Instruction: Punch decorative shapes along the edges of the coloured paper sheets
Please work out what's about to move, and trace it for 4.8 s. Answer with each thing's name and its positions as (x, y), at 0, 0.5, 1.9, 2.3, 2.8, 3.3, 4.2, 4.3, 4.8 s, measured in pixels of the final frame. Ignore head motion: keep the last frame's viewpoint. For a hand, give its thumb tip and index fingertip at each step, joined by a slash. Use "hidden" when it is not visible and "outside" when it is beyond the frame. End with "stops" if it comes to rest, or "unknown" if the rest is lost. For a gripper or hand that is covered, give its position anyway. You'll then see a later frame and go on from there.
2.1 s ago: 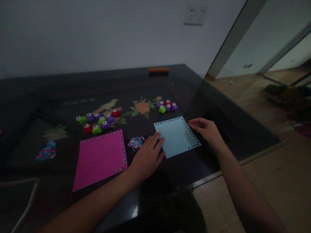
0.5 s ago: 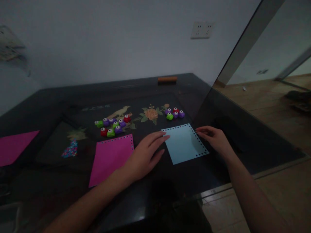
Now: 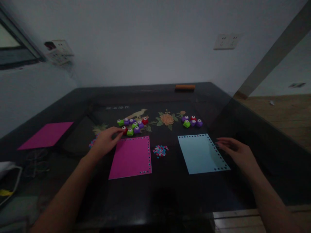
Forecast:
pink paper sheet with punched edges: (132, 156) (132, 156) (132, 156) (131, 155) (129, 147) (137, 134) (149, 119) (150, 117) (153, 114)
light blue punched paper sheet: hidden hidden hidden hidden (130, 171) (133, 161) (137, 157) (137, 157) (136, 154)
left hand: (123, 133)/(125, 132) (129, 143)/(131, 137) (129, 150)/(129, 138) (120, 143)/(117, 141) (119, 133)/(117, 136) (129, 144)/(131, 145) (123, 149)/(121, 143) (123, 149)/(121, 143) (120, 141)/(120, 140)
right hand: (218, 144)/(218, 140) (197, 138)/(195, 135) (143, 150)/(142, 138) (144, 149)/(143, 139) (143, 138)/(147, 137) (150, 127)/(153, 127) (162, 115)/(165, 116) (163, 114)/(167, 115) (166, 112)/(169, 111)

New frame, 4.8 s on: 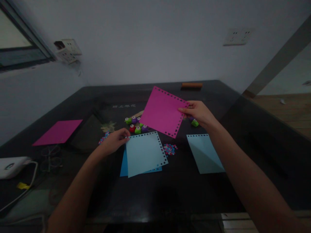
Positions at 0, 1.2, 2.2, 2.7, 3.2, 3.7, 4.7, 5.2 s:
pink paper sheet with punched edges: (165, 112) (154, 123) (172, 138) (173, 137) (174, 136) (176, 133) (187, 119) (187, 119)
purple craft punch: (135, 120) (135, 120) (135, 120) (135, 120) (135, 120) (134, 119) (153, 126) (168, 141)
left hand: (129, 139)/(129, 138) (141, 136)/(141, 137) (157, 146)/(154, 153) (154, 142)/(153, 149) (137, 128)/(138, 129) (136, 121)/(133, 118) (157, 128)/(156, 122) (168, 138)/(169, 133)
right hand: (177, 110)/(180, 110) (168, 118)/(170, 117) (180, 147)/(179, 146) (180, 145)/(184, 148) (180, 144)/(182, 145) (182, 141)/(183, 142) (190, 131)/(192, 135) (188, 133)/(187, 132)

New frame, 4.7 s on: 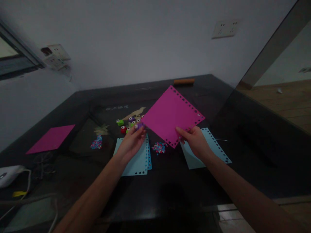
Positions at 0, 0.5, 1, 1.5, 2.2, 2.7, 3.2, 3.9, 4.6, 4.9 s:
pink paper sheet with punched edges: (173, 116) (172, 117) (173, 114) (173, 114) (170, 117) (166, 121) stops
purple craft punch: (139, 126) (155, 139) (155, 140) (156, 140) (157, 142) stops
left hand: (144, 128)/(143, 122) (154, 137)/(157, 132) (158, 141)/(160, 136) (159, 142)/(159, 136) (160, 143)/(158, 137) (162, 144)/(161, 139) (161, 144)/(161, 142) (161, 144)/(162, 142) (161, 144)/(162, 143) (161, 144)/(162, 140)
right hand: (175, 129)/(178, 132) (173, 131)/(174, 130) (174, 130)/(176, 130) (173, 131)/(173, 131) (172, 132)/(172, 129) (169, 136)/(169, 133) (167, 136)/(169, 129) stops

